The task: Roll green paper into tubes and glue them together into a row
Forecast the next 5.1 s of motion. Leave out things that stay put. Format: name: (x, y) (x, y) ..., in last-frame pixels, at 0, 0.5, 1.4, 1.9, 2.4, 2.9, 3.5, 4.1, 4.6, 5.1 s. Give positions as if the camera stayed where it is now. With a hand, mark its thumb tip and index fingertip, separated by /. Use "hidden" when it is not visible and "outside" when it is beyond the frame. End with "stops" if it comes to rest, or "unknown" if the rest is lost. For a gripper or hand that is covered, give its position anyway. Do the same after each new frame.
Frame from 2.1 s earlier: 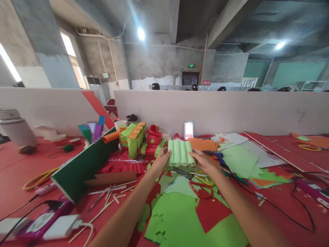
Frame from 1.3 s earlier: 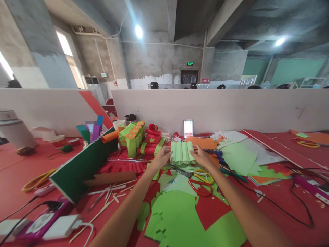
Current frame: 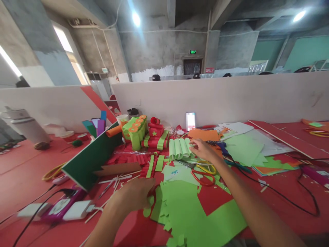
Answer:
row of light green paper tubes: (180, 149) (179, 148) (181, 145) (182, 146) (181, 148) (183, 146) (189, 138) (188, 137) (187, 138) (199, 127)
small green paper circle: (150, 201) (164, 153) (173, 153) (167, 158) (165, 149) (167, 153) (170, 158) (176, 144) (175, 145) (170, 144)
left hand: (142, 205)/(148, 198) (160, 152)/(162, 154) (172, 152)/(172, 152) (168, 153)/(168, 155) (163, 147)/(166, 146) (162, 158)/(169, 160) (168, 158)/(169, 157) (176, 146)/(171, 146) (177, 147)/(171, 146) (166, 147)/(167, 145)
right hand: (191, 148)/(189, 145) (188, 150)/(184, 150) (192, 144)/(190, 145) (194, 143)/(191, 144) (191, 148)/(189, 145) (191, 145)/(190, 142) (198, 136)/(198, 132) (198, 135)/(197, 133) (197, 136)/(197, 133) (212, 129)/(212, 126)

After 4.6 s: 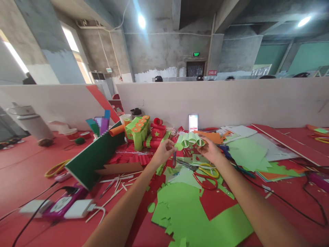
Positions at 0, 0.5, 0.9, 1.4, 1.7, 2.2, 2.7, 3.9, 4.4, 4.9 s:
row of light green paper tubes: (190, 140) (202, 129) (203, 129) (204, 129) (204, 130) (211, 125) (198, 135) (172, 140) (170, 137) (176, 139)
yellow-handled scissors: (203, 169) (203, 169) (203, 169) (203, 169) (203, 169) (203, 169) (203, 169) (217, 167) (218, 147) (220, 124)
red-handled scissors: (203, 179) (203, 179) (203, 179) (203, 179) (203, 179) (203, 179) (203, 179) hidden (200, 156) (226, 139)
small green paper circle: (178, 146) (172, 145) hidden hidden hidden hidden (186, 140) hidden hidden hidden
left hand: (180, 149)/(174, 147) (168, 148)/(170, 146) (172, 152)/(175, 152) (193, 147)/(192, 145) (196, 143)/(195, 141) (187, 141)/(182, 145) (185, 143)/(181, 146) (170, 135)/(163, 135) (166, 132)/(162, 134) (171, 136)/(168, 133)
right hand: (200, 138)/(200, 135) (215, 131)/(216, 128) (215, 130)/(216, 128) (218, 130)/(219, 128) (216, 130)/(217, 128) (224, 128)/(225, 125) (210, 133)/(209, 130) (190, 165)/(183, 158) (192, 147)/(186, 142) (214, 124)/(211, 121)

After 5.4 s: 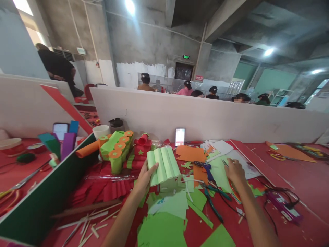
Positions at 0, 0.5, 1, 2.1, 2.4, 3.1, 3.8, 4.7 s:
row of light green paper tubes: (163, 165) (160, 163) (159, 162) (159, 161) (160, 161) (158, 159) stops
green sheet with jagged edge: (162, 232) (162, 232) (168, 243) (200, 159) (205, 158) (193, 178) (190, 207) (211, 204)
yellow-handled scissors: (229, 170) (239, 181) stops
left hand: (159, 162)/(154, 155) (156, 162)/(152, 155) (154, 161)/(151, 156) (154, 162)/(154, 157) (153, 161)/(154, 157) stops
right hand: (227, 165)/(227, 160) (162, 244)/(149, 216) (155, 229)/(156, 221) (211, 170)/(215, 162) (216, 170)/(220, 163) (208, 184)/(210, 170) (168, 206)/(160, 187) (200, 184)/(194, 176)

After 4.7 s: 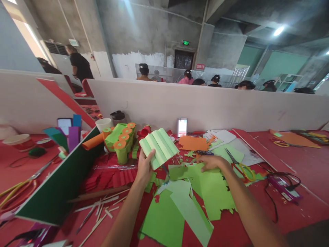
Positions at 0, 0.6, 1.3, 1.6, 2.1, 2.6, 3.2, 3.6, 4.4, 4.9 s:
row of light green paper tubes: (159, 148) (158, 150) (156, 149) (156, 149) (161, 153) (173, 149) (176, 156) (176, 155) (178, 157) (179, 158)
green sheet with jagged edge: (213, 189) (212, 188) (204, 179) (204, 179) (203, 189) (210, 195) (214, 188) stops
left hand: (155, 150)/(151, 143) (155, 150)/(150, 143) (153, 148)/(147, 143) (153, 148)/(148, 144) (158, 151)/(151, 145) (171, 147)/(167, 142) (171, 150)/(167, 143) (170, 149)/(170, 143) (169, 153)/(171, 148) (171, 154)/(173, 150)
right hand: (203, 171)/(197, 164) (175, 170)/(172, 163) (165, 187)/(159, 174) (169, 183)/(167, 173) (178, 169)/(176, 167) (181, 170)/(177, 166) (182, 180)/(179, 173) (182, 186)/(171, 179) (186, 182)/(173, 177) (178, 182)/(169, 176)

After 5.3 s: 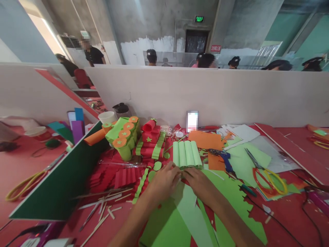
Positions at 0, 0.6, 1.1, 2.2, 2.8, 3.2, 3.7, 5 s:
left hand: (178, 174)/(179, 176) (175, 184)/(180, 181) (175, 189)/(182, 185) (163, 177)/(176, 159) (172, 171)/(180, 160) (175, 171)/(180, 160) stops
right hand: (190, 180)/(180, 174) (186, 179)/(180, 173) (192, 178)/(182, 171) (187, 179)/(178, 174) (194, 180)/(181, 179) (195, 183)/(181, 178) (196, 180)/(183, 177) (198, 176)/(184, 172)

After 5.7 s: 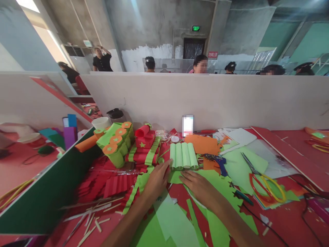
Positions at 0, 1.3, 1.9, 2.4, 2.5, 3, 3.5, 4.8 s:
green sheet with jagged edge: (221, 191) (221, 191) (221, 204) (222, 204) (220, 205) (185, 195) (185, 196) (178, 177)
teal-handled pliers: (242, 196) (242, 196) (242, 196) (242, 196) (242, 196) (242, 196) (222, 189) (256, 177)
left hand: (169, 171)/(173, 161) (169, 189)/(178, 185) (169, 188)/(179, 185) (169, 189)/(178, 186) (169, 190)/(178, 187) (169, 194)/(174, 194) (168, 190)/(174, 195) (194, 201)/(193, 185)
right hand: (194, 185)/(179, 178) (227, 179)/(226, 179) (227, 186)/(229, 181) (224, 180)/(222, 178) (225, 178)/(219, 176) (205, 201)/(193, 192) (217, 190)/(210, 178) (184, 224)/(178, 196)

